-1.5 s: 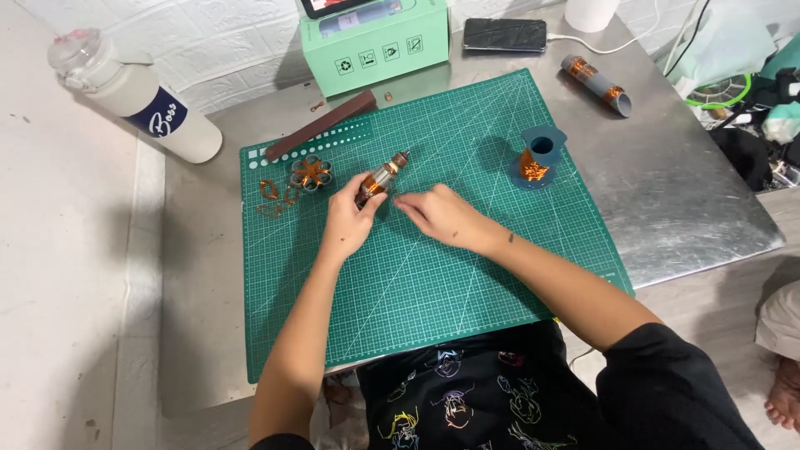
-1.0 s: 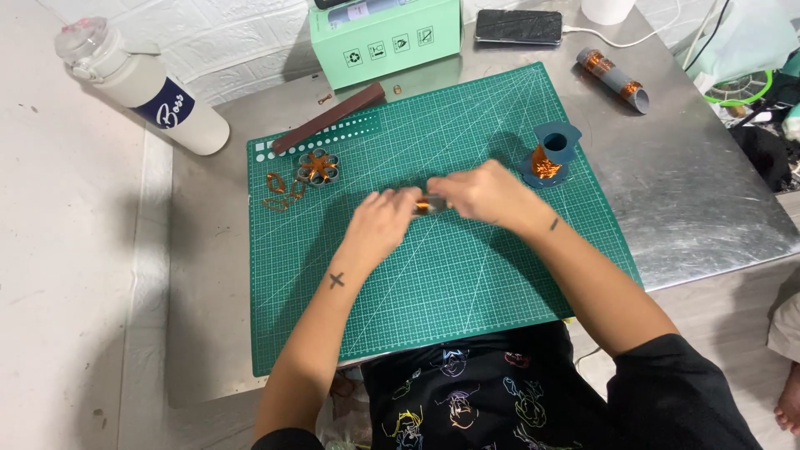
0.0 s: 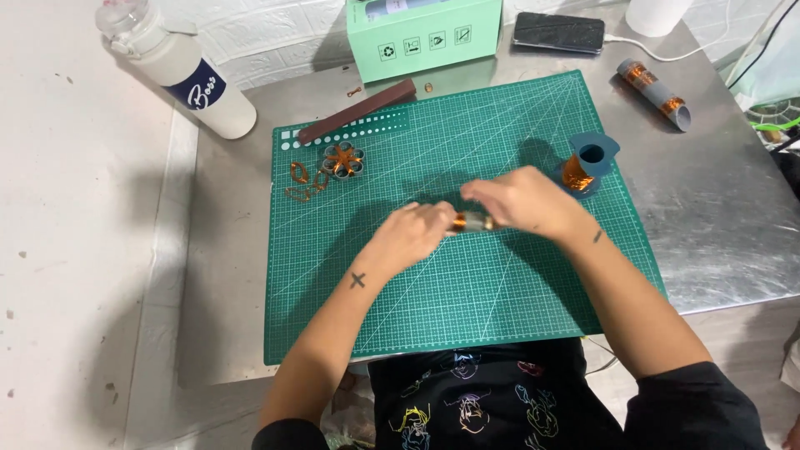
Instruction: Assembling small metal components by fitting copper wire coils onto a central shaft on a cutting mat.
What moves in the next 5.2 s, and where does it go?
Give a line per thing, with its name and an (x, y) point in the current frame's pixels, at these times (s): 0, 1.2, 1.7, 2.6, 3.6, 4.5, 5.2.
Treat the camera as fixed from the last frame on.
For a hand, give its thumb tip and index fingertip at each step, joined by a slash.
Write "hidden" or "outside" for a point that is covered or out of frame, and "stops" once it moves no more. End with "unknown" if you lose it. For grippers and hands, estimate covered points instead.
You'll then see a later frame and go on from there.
metal rotor shaft with copper winding: (471, 221) (430, 183) (487, 242) (455, 209) (441, 202) (386, 155) (286, 126)
blue spool of copper wire: (584, 166) (584, 166) (584, 166) (561, 180) (514, 175) hidden (492, 193)
left hand: (452, 225)/(448, 220) (415, 197)/(411, 197) (461, 240)/(460, 241) (442, 216)/(436, 218) (436, 215)/(440, 184) (392, 176)/(383, 156) (297, 144)/(288, 131)
right hand: (477, 192)/(472, 201) (446, 227)/(433, 232) (491, 171)/(482, 179) (471, 199)/(451, 197) (460, 204)/(459, 203) (475, 178)/(471, 163) (450, 212)/(470, 152)

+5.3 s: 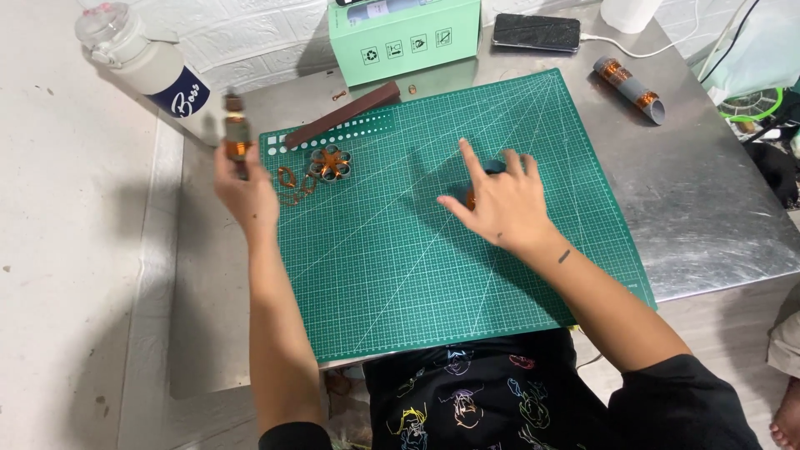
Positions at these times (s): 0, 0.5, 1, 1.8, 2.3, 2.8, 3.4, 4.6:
metal rotor shaft with copper winding: (236, 131) (195, 147) (252, 138) (248, 139) (252, 139) (226, 141) (91, 200) (399, 166)
blue spool of copper wire: (486, 184) (496, 185) (510, 187) (510, 187) (504, 157) (525, 139) (549, 128) (515, 134)
left hand: (251, 149)/(238, 136) (211, 157)/(192, 152) (266, 149)/(241, 138) (261, 151)/(240, 138) (264, 151)/(242, 137) (240, 151)/(217, 141) (114, 209)/(88, 204) (399, 184)/(390, 159)
right hand: (444, 200)/(467, 147) (502, 145)/(527, 107) (499, 361)/(482, 346) (529, 142)/(505, 133) (498, 178)/(491, 159) (538, 163)/(539, 135) (542, 120)/(566, 109) (424, 199)/(411, 203)

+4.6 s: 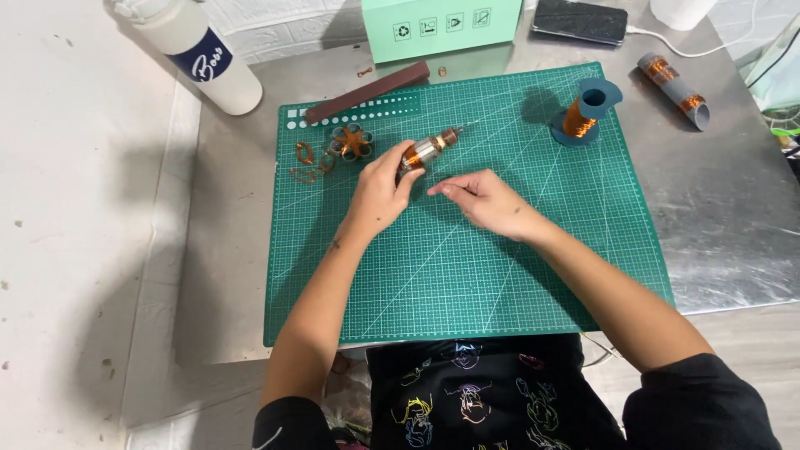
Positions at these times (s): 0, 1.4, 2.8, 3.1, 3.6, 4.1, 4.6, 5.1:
metal rotor shaft with copper winding: (422, 151) (474, 205) (455, 193) (469, 193) (457, 199) (433, 161) (406, 147) (250, 93)
blue spool of copper wire: (585, 112) (585, 112) (585, 112) (585, 112) (543, 156) (541, 163) (533, 157) (522, 197)
left hand: (421, 170)/(414, 142) (447, 203)/(458, 186) (434, 193)/(444, 178) (451, 200)/(462, 174) (433, 199)/(450, 174) (430, 178)/(432, 149) (415, 163)/(415, 137) (264, 108)/(273, 107)
right hand: (447, 188)/(431, 191) (486, 167)/(473, 167) (476, 183)/(459, 185) (471, 189)/(455, 186) (476, 168)/(464, 172) (459, 189)/(454, 195) (501, 170)/(512, 138) (490, 221)/(486, 153)

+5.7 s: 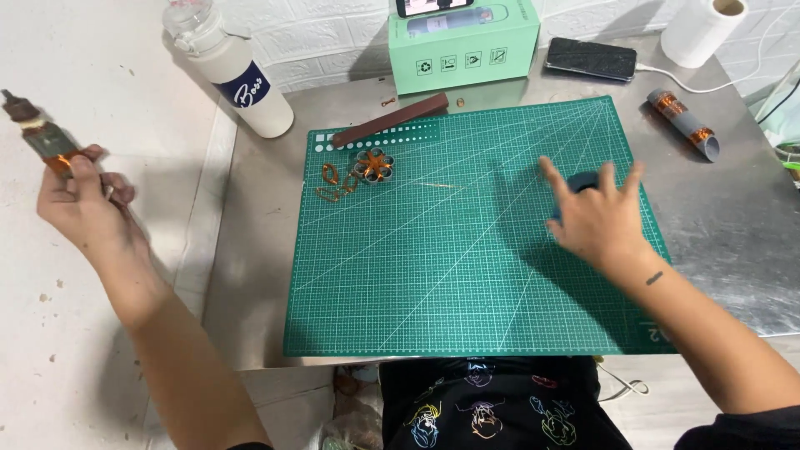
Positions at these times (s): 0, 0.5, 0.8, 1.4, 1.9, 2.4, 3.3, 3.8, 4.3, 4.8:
metal rotor shaft with copper winding: (51, 144) (237, 149) (438, 161) (470, 206) (470, 202) (487, 226) (496, 226) (476, 214) (459, 195) (491, 233)
blue spool of copper wire: (578, 200) (597, 191) (610, 184) (610, 184) (610, 184) (610, 184) (610, 184) (610, 184) (589, 190) (582, 192)
left hand: (81, 157)/(90, 158) (256, 156)/(260, 157) (436, 181)/(433, 154) (446, 218)/(456, 193) (457, 214)/(469, 184) (464, 231)/(478, 204) (473, 226)/(487, 211) (452, 214)/(472, 201) (442, 202)/(454, 183) (468, 235)/(479, 217)
right hand: (544, 226)/(544, 158) (551, 176)/(578, 116) (471, 206)/(464, 149) (475, 220)/(468, 218) (480, 215)/(470, 218) (497, 194)/(489, 199) (496, 192)/(482, 199) (488, 199)/(473, 204) (469, 224)/(454, 228) (496, 191)/(480, 193)

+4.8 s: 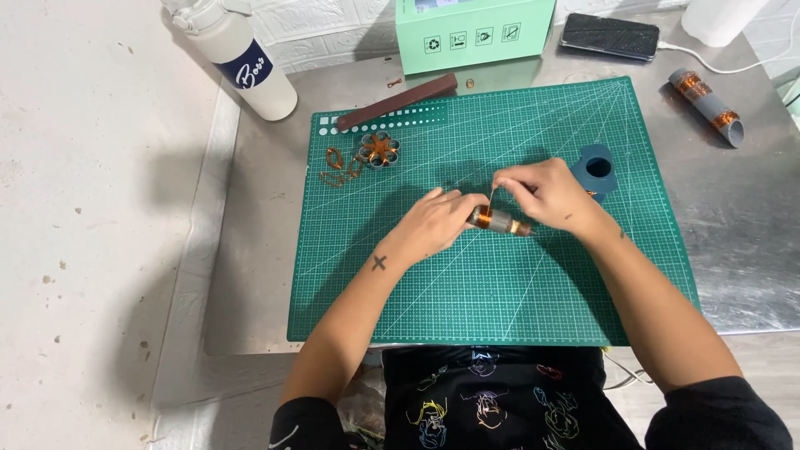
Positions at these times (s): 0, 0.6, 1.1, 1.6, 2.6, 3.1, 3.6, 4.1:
metal rotor shaft with copper winding: (496, 220) (457, 170) (453, 185) (472, 214) (433, 157) (379, 136) (285, 124) (299, 121)
blue spool of copper wire: (592, 179) (557, 187) (550, 185) (557, 178) (533, 190) (537, 214) (591, 200) (624, 148)
left hand: (473, 222)/(484, 203) (445, 188)/(446, 164) (443, 205)/(445, 187) (456, 228)/(464, 210) (437, 179)/(444, 160) (384, 153)/(389, 141) (298, 137)/(292, 124) (313, 135)/(304, 118)
right hand: (502, 177)/(486, 179) (471, 213)/(471, 216) (476, 205)/(473, 208) (490, 186)/(489, 191) (521, 174)/(530, 160) (508, 234)/(507, 165) (553, 218)/(568, 140) (631, 151)/(606, 106)

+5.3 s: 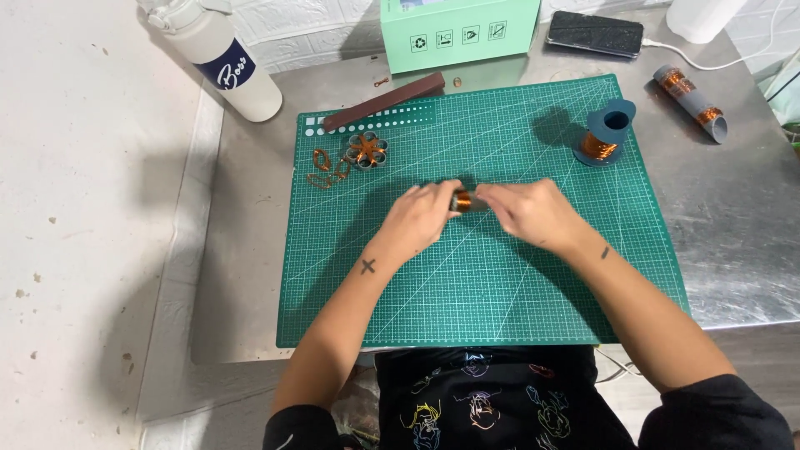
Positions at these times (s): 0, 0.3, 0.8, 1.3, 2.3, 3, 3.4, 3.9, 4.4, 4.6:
metal rotor shaft with copper winding: (472, 200) (487, 215) (461, 192) (451, 177) (450, 175) (460, 187) (473, 222) (448, 180) (464, 210) (463, 193)
blue spool of copper wire: (605, 135) (605, 135) (605, 135) (605, 135) (605, 135) (605, 135) (578, 159) (551, 178) (545, 184) (545, 184)
left hand: (456, 209)/(459, 188) (468, 222)/(473, 198) (440, 199)/(443, 190) (437, 191)/(438, 172) (444, 194)/(443, 166) (450, 206)/(453, 179) (454, 234)/(463, 214) (440, 197)/(436, 175) (459, 226)/(470, 186) (458, 212)/(466, 180)
right hand: (488, 194)/(476, 195) (490, 185)/(479, 194) (490, 202)/(477, 206) (468, 222)/(457, 228) (477, 217)/(463, 222) (487, 206)/(473, 213) (490, 193)/(486, 200) (476, 209)/(471, 215) (492, 202)/(493, 210) (481, 205)/(477, 215)

